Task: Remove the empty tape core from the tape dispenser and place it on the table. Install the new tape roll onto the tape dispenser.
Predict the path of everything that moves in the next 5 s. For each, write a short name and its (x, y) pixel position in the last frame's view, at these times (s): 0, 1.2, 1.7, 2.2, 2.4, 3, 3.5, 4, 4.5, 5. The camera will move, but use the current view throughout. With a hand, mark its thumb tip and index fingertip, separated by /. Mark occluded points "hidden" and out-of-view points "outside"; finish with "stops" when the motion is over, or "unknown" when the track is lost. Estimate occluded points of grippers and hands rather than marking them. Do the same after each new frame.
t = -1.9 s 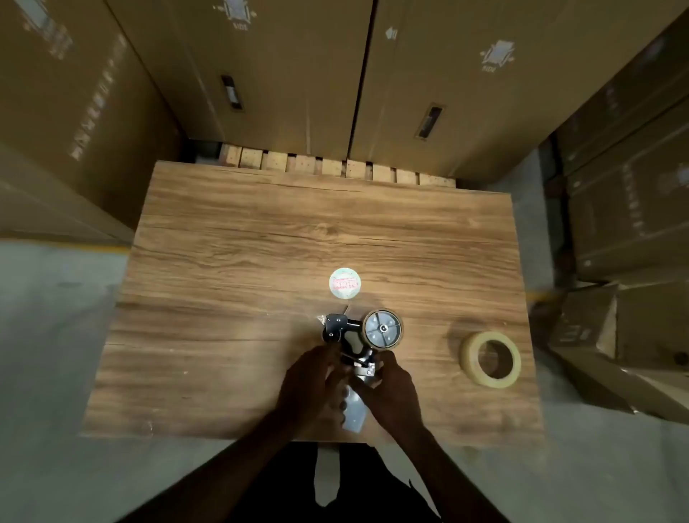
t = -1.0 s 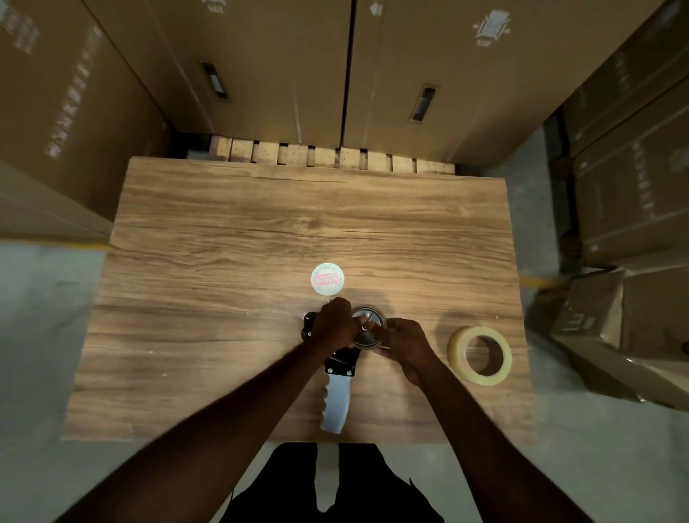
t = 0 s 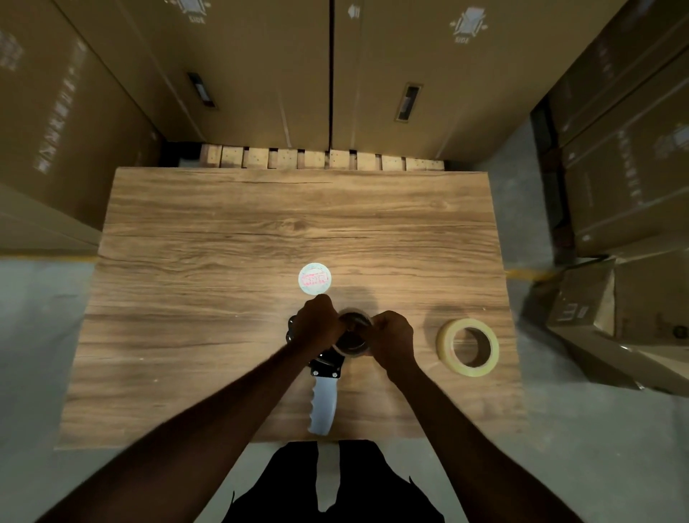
empty cardboard tape core: (353, 333) (425, 263) stops
yellowish clear tape roll: (468, 346) (468, 346) (468, 346) (468, 346) (468, 346) (463, 345) (431, 320) (385, 319) (349, 320) (340, 321)
left hand: (340, 322)/(328, 314) (320, 363)/(318, 342) (323, 385)/(313, 360) (324, 383)/(312, 373) (332, 372)/(308, 368) (364, 356)/(348, 361) (394, 328)/(406, 359) (343, 333)/(345, 336) (289, 339)/(295, 338) (295, 353)/(297, 353)
right hand: (360, 331)/(369, 332) (410, 271)/(425, 274) (345, 347)/(353, 304) (343, 346)/(367, 307) (432, 330)/(452, 324) (465, 359)/(475, 353) (449, 324)/(452, 317) (400, 322)/(401, 314) (367, 317)/(368, 310) (357, 315)/(359, 303)

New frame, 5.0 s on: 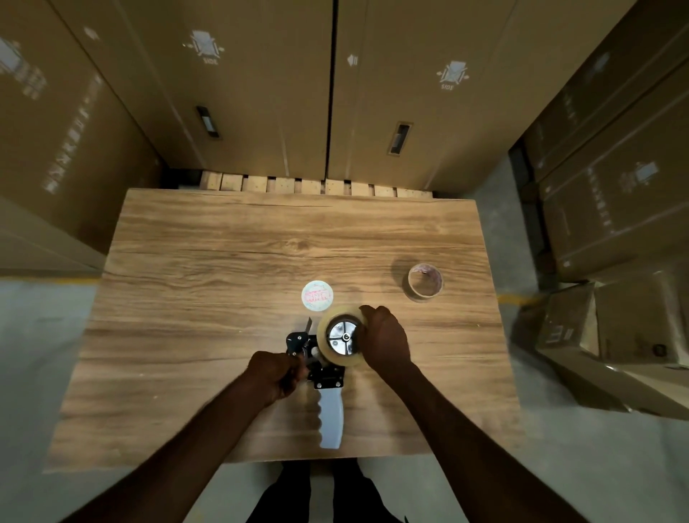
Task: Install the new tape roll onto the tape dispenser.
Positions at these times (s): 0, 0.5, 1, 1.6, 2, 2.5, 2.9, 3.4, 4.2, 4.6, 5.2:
left hand: (300, 365)/(302, 366) (307, 371)/(307, 375) (314, 338)/(303, 336) (330, 368)/(340, 305) (327, 374)/(337, 316) (311, 365)/(305, 340) (295, 375)/(286, 379) (313, 361)/(303, 377) (312, 373)/(305, 376) (307, 369)/(305, 370) (306, 374)/(303, 373)
right hand: (361, 328)/(362, 317) (357, 311)/(362, 316) (356, 312)/(360, 311) (362, 371)/(361, 305) (361, 372)/(360, 311) (358, 372)/(376, 326) (310, 421)/(343, 375) (309, 421)/(344, 379) (306, 422)/(339, 384) (298, 400)/(330, 373) (314, 392)/(341, 384)

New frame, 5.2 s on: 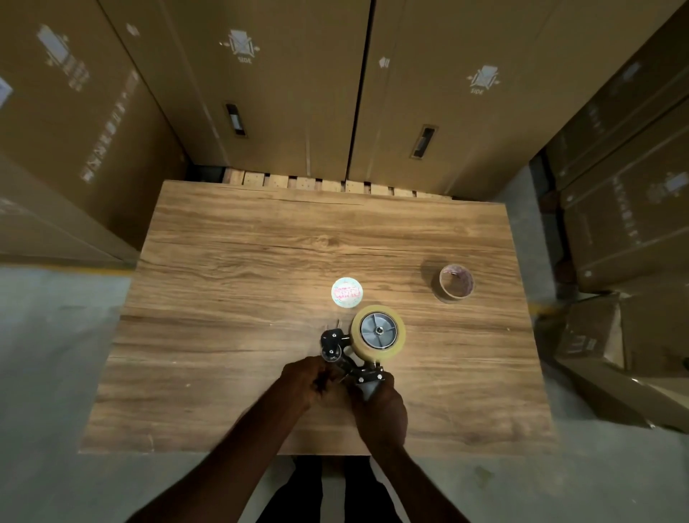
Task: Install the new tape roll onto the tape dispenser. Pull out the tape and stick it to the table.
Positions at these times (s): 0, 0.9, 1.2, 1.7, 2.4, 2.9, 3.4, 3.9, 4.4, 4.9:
tape dispenser with grey handle: (361, 367) (364, 361) (381, 339) (414, 302) (466, 271) (498, 281) (476, 288) (486, 291) (492, 281) (475, 304)
yellowish clear tape roll: (378, 332) (380, 328) (395, 310) (434, 275) (484, 247) (522, 252) (500, 257) (514, 254) (544, 236) (534, 266)
left hand: (338, 369)/(335, 368) (336, 356)/(336, 359) (348, 326)/(342, 330) (355, 257)/(374, 263) (444, 153)/(440, 166) (471, 56)/(467, 73) (430, 92)/(433, 98) (409, 120)/(406, 127) (413, 140)/(397, 141) (374, 198)/(381, 198)
right hand: (346, 387)/(372, 381) (336, 371)/(353, 377) (352, 347)/(361, 361) (399, 289)/(377, 319) (426, 277)/(432, 303) (461, 293)/(459, 313) (446, 303)/(441, 319) (452, 305)/(458, 314) (446, 303)/(456, 299) (445, 338)/(461, 331)

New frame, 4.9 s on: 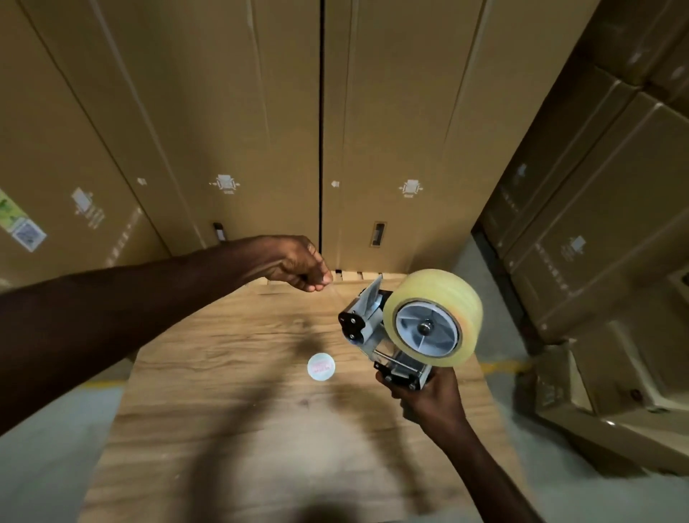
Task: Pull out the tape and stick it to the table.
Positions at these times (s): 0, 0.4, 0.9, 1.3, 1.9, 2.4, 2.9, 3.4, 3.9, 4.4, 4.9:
tape dispenser with grey handle: (399, 350) (389, 393) (390, 437) (383, 458) (374, 457) (369, 476) (363, 481) (364, 490) outside stops
yellowish clear tape roll: (433, 318) (417, 365) (412, 423) (407, 446) (389, 428) (375, 452) (369, 455) (369, 463) outside stops
left hand: (321, 286)/(326, 285) (329, 311)/(332, 310) (330, 362)/(328, 361) (327, 381)/(319, 389) (336, 399)/(328, 397) (342, 421)/(333, 423) (339, 424)/(329, 416) (343, 425)/(329, 410) (348, 428)/(329, 410) (347, 427)/(326, 407) (345, 425)/(324, 404)
right hand: (380, 378)/(392, 372) (379, 414)/(390, 397) (395, 458)/(397, 430) (399, 479)/(402, 444) (378, 493)/(392, 456) (377, 509)/(386, 472) (368, 510)/(384, 483) outside/(389, 496) outside outside outside

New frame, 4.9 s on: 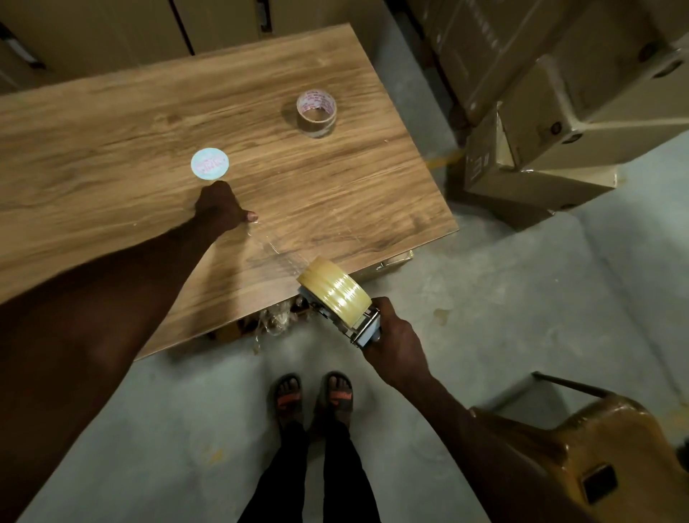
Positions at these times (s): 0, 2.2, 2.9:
tape dispenser with grey handle: (343, 313) (198, 246) (168, 214)
yellowish clear tape roll: (336, 292) (205, 200) (177, 173)
left hand: (259, 218)/(230, 206) (163, 236)/(172, 242) (138, 202)/(147, 218)
right hand: (359, 344)/(368, 310) (197, 288)/(196, 266) (161, 249)/(169, 242)

